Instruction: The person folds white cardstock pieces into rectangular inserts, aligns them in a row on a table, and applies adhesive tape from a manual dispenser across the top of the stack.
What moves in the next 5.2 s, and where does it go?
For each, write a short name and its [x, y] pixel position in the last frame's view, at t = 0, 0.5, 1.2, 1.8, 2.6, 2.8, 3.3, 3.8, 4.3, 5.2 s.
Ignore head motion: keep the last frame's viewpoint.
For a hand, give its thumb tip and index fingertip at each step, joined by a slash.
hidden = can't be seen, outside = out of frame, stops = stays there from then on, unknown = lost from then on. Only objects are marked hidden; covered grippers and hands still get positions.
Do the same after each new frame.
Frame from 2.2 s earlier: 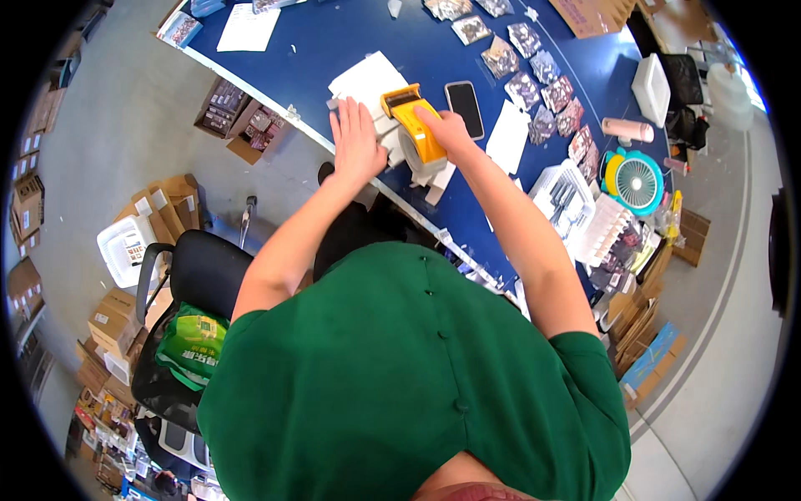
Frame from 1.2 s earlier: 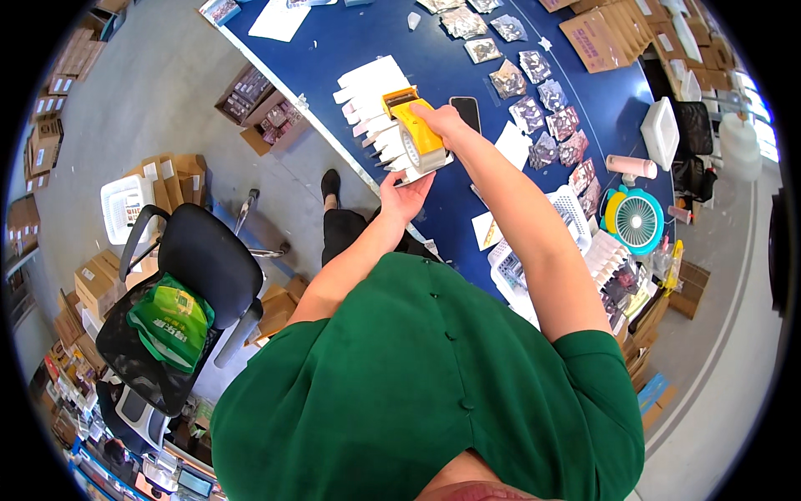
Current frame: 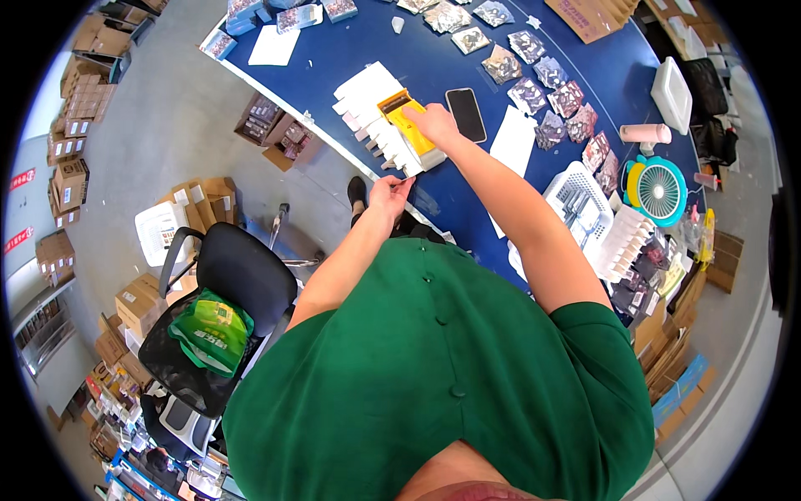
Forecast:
yellow tape dispenser: [411, 127] [408, 125] [409, 129] [446, 189] [439, 193] [442, 196] [450, 146] [372, 43] [329, 56] [335, 58]
row of white cardstock inserts: [379, 116] [377, 113] [376, 111] [380, 118] [384, 127] [386, 133] [392, 133] [353, 88] [368, 114] [376, 122]
left hand: [399, 177]/[401, 175] [421, 175]/[380, 122] [414, 176]/[380, 121] unknown
right hand: [403, 110]/[425, 117] [402, 111]/[421, 117] [402, 113]/[420, 120] [449, 182]/[458, 176] [439, 188]/[451, 184] [444, 192]/[454, 189] [455, 148]/[462, 136] [360, 23]/[387, 38] [312, 47]/[337, 49] [325, 46]/[348, 54]

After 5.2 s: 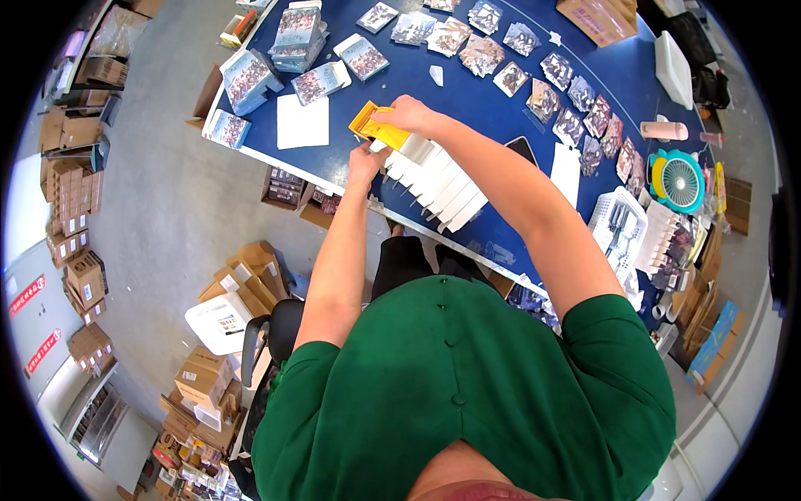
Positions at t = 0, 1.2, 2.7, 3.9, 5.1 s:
yellow tape dispenser: [382, 129] [386, 126] [413, 131] [498, 288] [466, 257]
left hand: [389, 148]/[374, 144] [386, 139]/[381, 144] [419, 166]/[392, 143] [404, 157]/[385, 134] [457, 189]/[437, 156]
right hand: [370, 119]/[391, 119] [374, 112]/[390, 111] [401, 112]/[413, 113] [504, 297]/[513, 276] [467, 264]/[478, 247]

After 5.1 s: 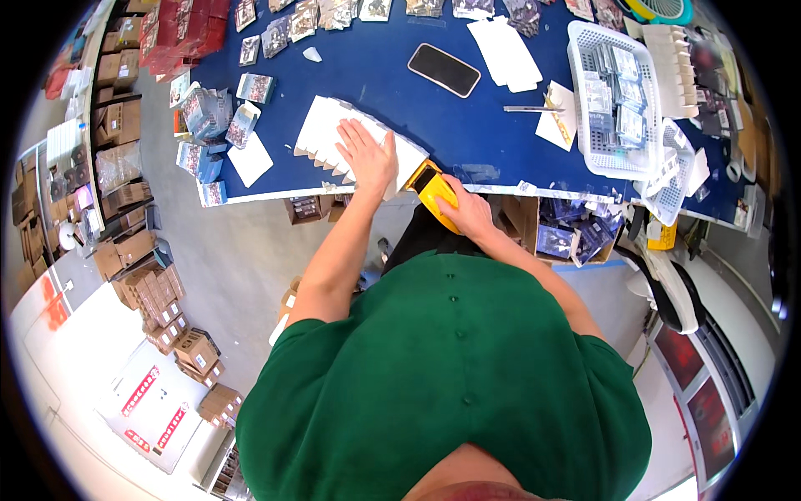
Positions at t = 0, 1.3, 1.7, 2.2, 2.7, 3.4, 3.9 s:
yellow tape dispenser: [436, 194] [453, 206] [423, 192] [315, 178] [269, 164] [310, 147] [403, 121]
row of white cardstock inserts: [358, 147] [362, 146] [365, 144] [364, 153] [325, 163] [377, 151] [370, 143]
left hand: [390, 134]/[351, 120] [383, 155]/[358, 129] [325, 119]/[316, 116] [348, 132]/[346, 124] [278, 156]/[273, 141] [323, 157]/[317, 147] [318, 154]/[318, 150]
right hand: [439, 201]/[447, 177] [445, 203]/[455, 181] [423, 189]/[438, 173] [368, 176]/[373, 143] [295, 157]/[298, 133] [320, 148]/[332, 126] [420, 125]/[414, 105]

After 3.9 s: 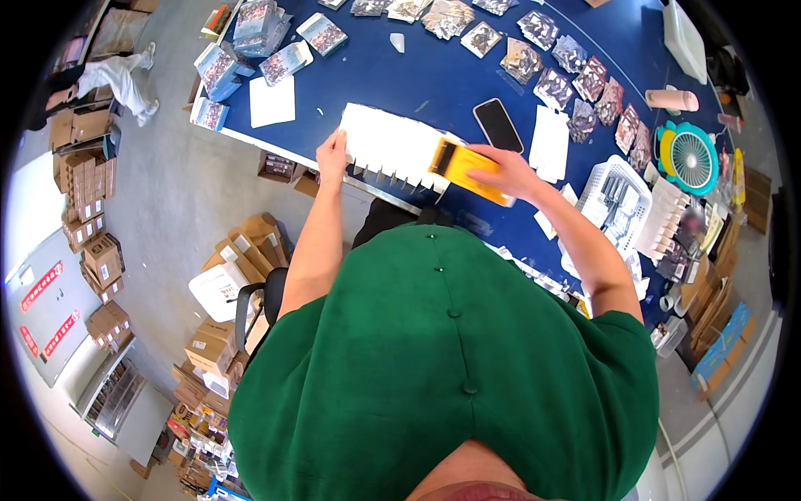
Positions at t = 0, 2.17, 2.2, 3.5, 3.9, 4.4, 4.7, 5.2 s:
yellow tape dispenser: [471, 172] [499, 205] [496, 203] [488, 212] stops
row of white cardstock inserts: [396, 148] [356, 131] [355, 130] [388, 145] [387, 145] [390, 145] stops
left hand: [344, 132]/[342, 127] [312, 110]/[296, 98] [312, 111]/[298, 99] [338, 119]/[339, 113] [344, 134]/[338, 127] [348, 139]/[348, 135] [351, 132]/[353, 137] [349, 137]/[354, 138]
right hand: [470, 174]/[468, 150] [498, 216]/[516, 197] [494, 214]/[514, 195] [448, 161]/[462, 148] [457, 165]/[456, 160] [459, 161]/[455, 157] [459, 151]/[463, 154] [438, 162]/[453, 152]

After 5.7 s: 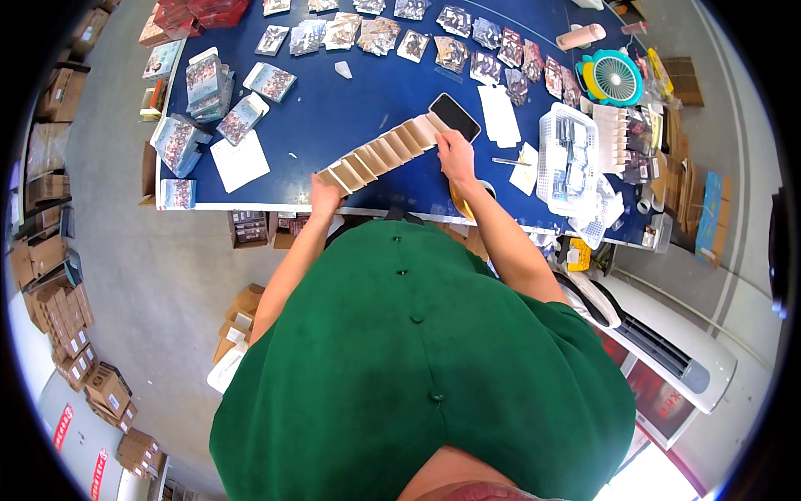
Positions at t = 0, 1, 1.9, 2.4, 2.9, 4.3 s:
left hand: [333, 186]/[329, 173] [364, 200]/[364, 177] [371, 121]/[389, 133] [369, 130]/[391, 139] [363, 103]/[370, 89] [340, 87]/[353, 84]
right hand: [438, 137]/[437, 140] [420, 148]/[413, 146] [392, 183]/[400, 149] [385, 181]/[399, 150] [406, 177]/[403, 144] [400, 99]/[392, 86]

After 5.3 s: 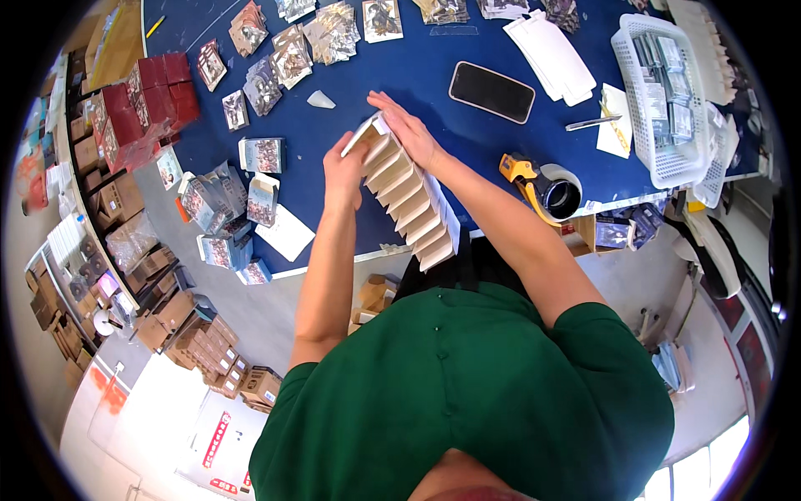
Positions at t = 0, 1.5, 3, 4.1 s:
row of white cardstock inserts: [405, 192] [414, 163] [409, 152] [409, 208]
left hand: [361, 139]/[356, 131] [379, 135]/[393, 122] [397, 169]/[395, 149] [411, 217]/[417, 199]
right hand: [386, 113]/[370, 101] [419, 100]/[409, 83] [443, 152]/[439, 136] [476, 214]/[462, 201]

